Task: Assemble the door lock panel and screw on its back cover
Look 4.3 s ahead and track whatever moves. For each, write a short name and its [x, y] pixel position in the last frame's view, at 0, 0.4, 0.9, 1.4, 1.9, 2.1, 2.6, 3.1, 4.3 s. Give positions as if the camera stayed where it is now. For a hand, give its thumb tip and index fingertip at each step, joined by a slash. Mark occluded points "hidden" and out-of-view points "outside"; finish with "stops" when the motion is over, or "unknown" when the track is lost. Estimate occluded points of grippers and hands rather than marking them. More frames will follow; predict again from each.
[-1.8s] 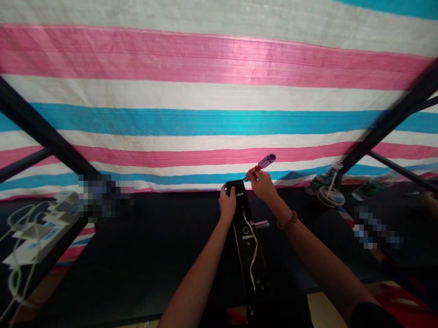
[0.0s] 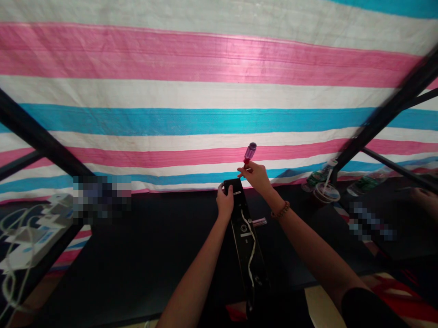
screwdriver with red and purple handle: [247, 159] [249, 162] [251, 162] [251, 163] [252, 167] [270, 176] [314, 248] [298, 255] [306, 282]
left hand: [230, 186]/[226, 183] [230, 186]/[226, 183] [231, 186]/[226, 183] [231, 186]/[226, 183] [232, 187]/[227, 182] [220, 186]/[221, 184] [205, 245]/[205, 239] [226, 246]/[223, 247] [231, 250]/[228, 253]
right hand: [238, 169]/[243, 172] [239, 169]/[242, 172] [240, 168]/[245, 169] [240, 168]/[245, 171] [242, 170]/[244, 174] [255, 176]/[253, 179] [305, 243]/[300, 244] [286, 250]/[276, 247] [281, 279]/[270, 274]

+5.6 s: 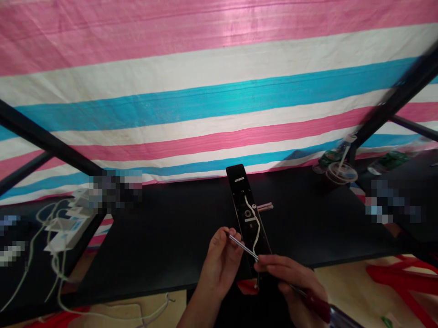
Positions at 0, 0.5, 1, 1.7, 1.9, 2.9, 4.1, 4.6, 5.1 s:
screwdriver with red and purple handle: [308, 296] [281, 234] [272, 232] [251, 210] [259, 212] [254, 210] [272, 212] [281, 219] [300, 206]
left hand: [226, 232]/[228, 232] [242, 222]/[237, 214] [244, 221]/[240, 214] [245, 229]/[239, 215] [245, 230]/[239, 216] [244, 230]/[238, 217] [244, 230]/[237, 214] [245, 229]/[238, 209] [243, 228]/[239, 210]
right hand: [280, 286]/[272, 273] [263, 225]/[256, 224] [256, 224]/[249, 223] [240, 213]/[236, 211] [242, 212]/[241, 213] [242, 213]/[240, 208] [249, 211]/[249, 209] [257, 216]/[256, 214] [287, 208]/[285, 209]

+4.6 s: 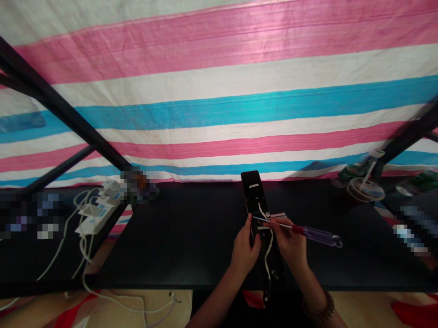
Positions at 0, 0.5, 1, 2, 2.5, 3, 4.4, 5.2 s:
screwdriver with red and purple handle: [298, 230] [317, 219] [290, 222] stops
right hand: [271, 223]/[271, 222] [303, 219]/[300, 220] [288, 227]/[287, 224] [289, 227]/[292, 224] stops

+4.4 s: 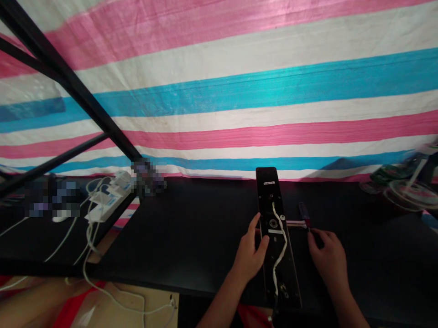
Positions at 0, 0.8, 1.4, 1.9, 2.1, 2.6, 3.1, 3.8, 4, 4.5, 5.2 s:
screwdriver with red and purple handle: [307, 222] [307, 222] [307, 222] [307, 222] [307, 222] [307, 222] [307, 222] [307, 222] [308, 223] [329, 228] [330, 235]
right hand: [308, 233]/[310, 231] [308, 233]/[310, 231] [308, 232]/[309, 231] [309, 232]/[309, 232] [309, 232]/[309, 232] [306, 232]/[309, 232] [308, 231]/[310, 234] [308, 232]/[310, 233] [307, 232]/[311, 239] [326, 231]/[325, 238] [303, 226]/[297, 224]

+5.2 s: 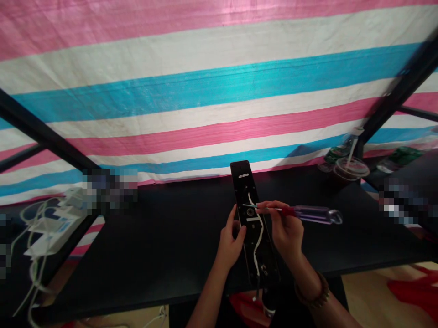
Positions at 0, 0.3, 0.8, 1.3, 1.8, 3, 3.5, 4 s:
screwdriver with red and purple handle: [291, 211] [276, 207] [281, 208] [292, 206] [280, 147] [257, 138] [251, 132] [256, 134]
left hand: [244, 225]/[235, 205] [244, 225]/[235, 206] [245, 225]/[236, 206] [237, 223]/[239, 219] [220, 222]/[221, 218] [247, 241]/[240, 222] stops
right hand: [272, 209]/[267, 209] [260, 207]/[255, 208] [263, 208]/[258, 208] [279, 207]/[276, 209] [269, 149]/[265, 155] [248, 145]/[248, 151] [244, 142]/[246, 149] [246, 142]/[248, 146]

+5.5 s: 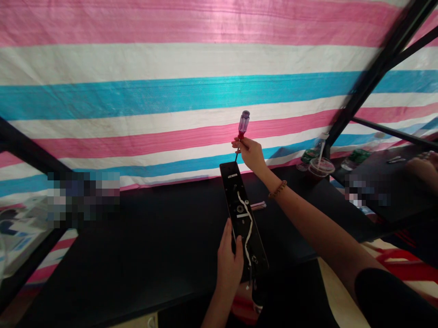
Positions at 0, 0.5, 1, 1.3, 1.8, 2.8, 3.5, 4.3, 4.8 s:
screwdriver with red and purple handle: [240, 136] [245, 137] [237, 137] [238, 137] [241, 138] [269, 151] [294, 195] [278, 197] [269, 199]
left hand: [237, 236]/[232, 219] [236, 236]/[232, 220] [236, 236]/[231, 220] [237, 236]/[232, 220] [237, 236]/[232, 220] [228, 231]/[225, 220] [203, 220]/[204, 220] [212, 226]/[212, 223] [234, 246]/[233, 230]
right hand: [237, 142]/[233, 141] [238, 144]/[234, 141] [233, 146]/[234, 148] [234, 145]/[234, 149] [235, 145]/[234, 148] [257, 153]/[255, 156] [284, 196]/[281, 201] [254, 195]/[252, 188] [236, 186]/[231, 187]

